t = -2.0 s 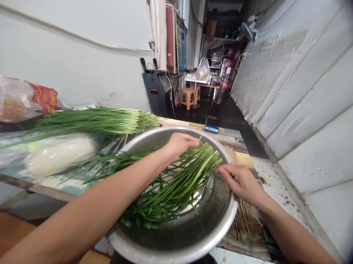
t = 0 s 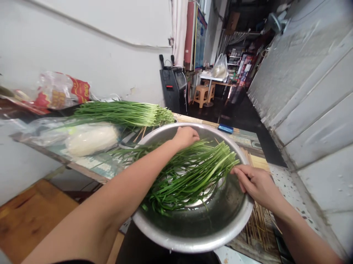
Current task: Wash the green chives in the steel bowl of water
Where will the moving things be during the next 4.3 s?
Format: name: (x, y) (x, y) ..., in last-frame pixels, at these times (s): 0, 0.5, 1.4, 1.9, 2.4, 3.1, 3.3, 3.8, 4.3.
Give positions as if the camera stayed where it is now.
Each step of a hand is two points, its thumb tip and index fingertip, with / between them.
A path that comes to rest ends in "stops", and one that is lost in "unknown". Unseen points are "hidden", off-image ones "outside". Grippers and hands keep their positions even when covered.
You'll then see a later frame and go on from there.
left hand: (198, 139)/(198, 139) (194, 144)/(196, 145) (214, 139)/(211, 137) (215, 140)/(213, 138) (215, 141)/(213, 139) (215, 141)/(213, 138) (215, 142)/(213, 139) (204, 139)/(205, 139) (195, 152)/(194, 155)
right hand: (236, 170)/(232, 176) (235, 170)/(232, 176) (237, 170)/(235, 180) (237, 169)/(232, 177) (237, 169)/(233, 177) (237, 168)/(232, 177) (237, 169)/(232, 176) (237, 169)/(237, 182) (235, 169)/(238, 183)

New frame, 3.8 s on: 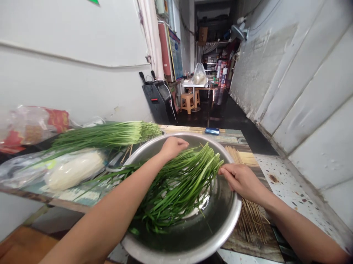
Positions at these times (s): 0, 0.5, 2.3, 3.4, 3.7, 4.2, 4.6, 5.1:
left hand: (190, 146)/(191, 146) (185, 160)/(185, 163) (192, 144)/(191, 145) (199, 145)/(199, 144) stops

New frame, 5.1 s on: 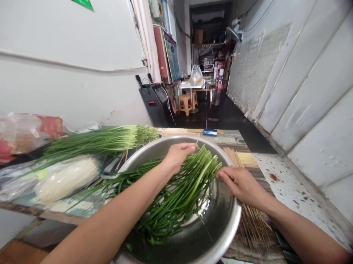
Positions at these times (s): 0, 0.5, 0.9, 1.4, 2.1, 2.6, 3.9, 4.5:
left hand: (197, 147)/(196, 146) (199, 147)/(198, 145) (191, 146)/(193, 144) (184, 159)/(185, 157) (181, 151)/(183, 151) (195, 149)/(196, 146) stops
right hand: (220, 173)/(220, 182) (220, 172)/(220, 181) (221, 172)/(221, 181) (219, 177)/(225, 187) (220, 176)/(226, 187) (219, 173)/(219, 182) (220, 173)/(218, 180) (221, 173)/(218, 180)

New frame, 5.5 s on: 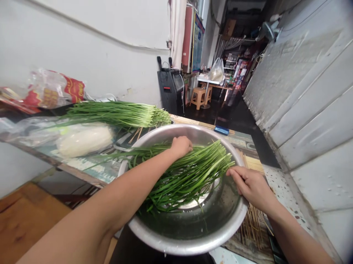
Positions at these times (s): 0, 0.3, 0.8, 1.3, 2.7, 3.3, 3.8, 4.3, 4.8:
left hand: (192, 149)/(191, 149) (192, 149)/(195, 144) (197, 141)/(198, 134) unknown

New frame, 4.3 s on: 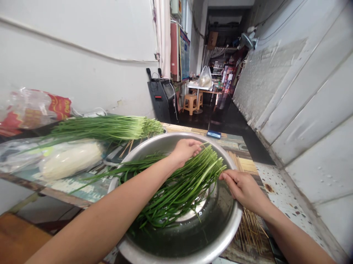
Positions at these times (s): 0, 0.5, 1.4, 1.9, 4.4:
bunch of green chives on a skewer: (189, 180) (189, 180) (189, 181) (189, 182) (190, 94)
left hand: (200, 147)/(203, 146) (200, 147)/(203, 146) (202, 149)/(205, 148) (209, 148)/(210, 149) (219, 63)/(211, 64)
right hand: (224, 175)/(220, 182) (224, 175)/(220, 182) (225, 175)/(221, 181) (225, 173)/(222, 180) (254, 17)/(250, 49)

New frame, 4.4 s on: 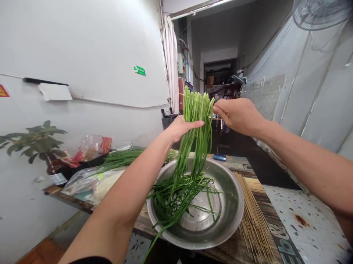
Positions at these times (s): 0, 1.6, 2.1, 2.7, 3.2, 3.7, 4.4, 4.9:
bunch of green chives on a skewer: (194, 136) (138, 141) (136, 154) stops
loose green chives: (174, 198) (174, 198) (174, 198) (179, 200) (177, 187) (182, 191) (186, 181) (186, 181)
single chive stalk: hidden hidden hidden hidden hidden hidden (200, 174) (207, 170)
left hand: (205, 123)/(204, 119) (122, 145)/(121, 143) (127, 147)/(123, 138) (188, 206)/(191, 177) (176, 187)/(187, 175) (204, 183)/(207, 182) (199, 175)/(199, 177) (206, 175)/(206, 177)
right hand: (215, 109)/(219, 116) (155, 141)/(154, 144) (170, 148)/(172, 152) (244, 193)/(254, 201) (245, 190)/(247, 198) (248, 184)/(245, 181) (252, 190)/(252, 194) (250, 189)/(248, 192)

